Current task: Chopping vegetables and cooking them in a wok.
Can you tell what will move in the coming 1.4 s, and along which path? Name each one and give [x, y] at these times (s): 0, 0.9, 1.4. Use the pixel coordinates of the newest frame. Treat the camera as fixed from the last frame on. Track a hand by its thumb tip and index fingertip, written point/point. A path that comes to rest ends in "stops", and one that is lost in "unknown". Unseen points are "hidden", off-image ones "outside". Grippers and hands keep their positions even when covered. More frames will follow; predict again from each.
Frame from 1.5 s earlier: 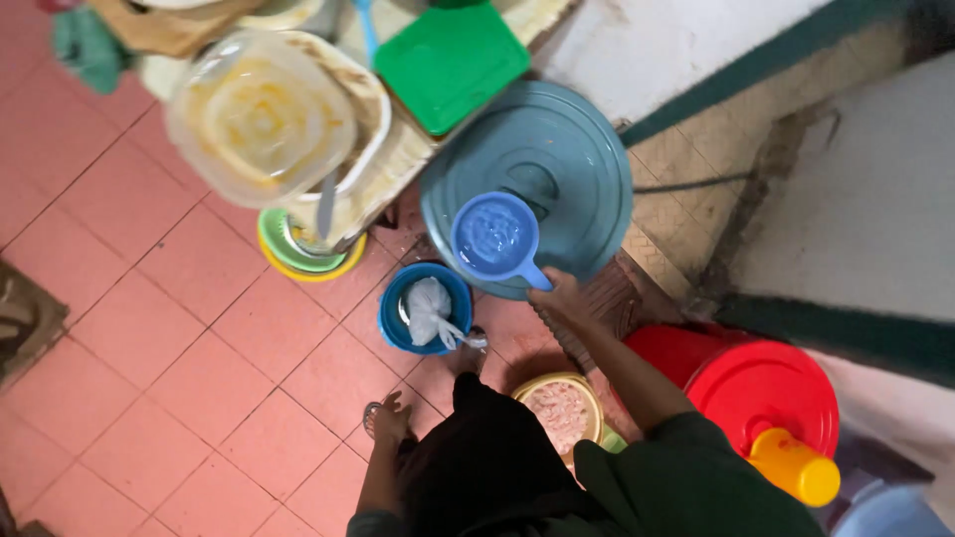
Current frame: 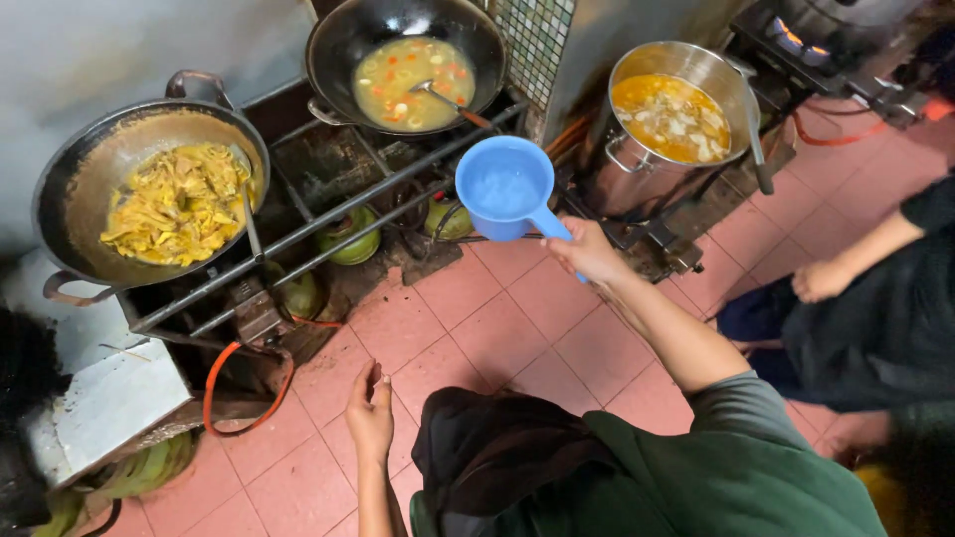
blue plastic water dipper: [506, 188] [465, 18] [503, 64]
left hand: [385, 379]/[371, 361] [385, 198]/[380, 184] [442, 180]/[444, 168]
right hand: [542, 247]/[554, 249] [483, 62]/[497, 53] [517, 121]/[525, 119]

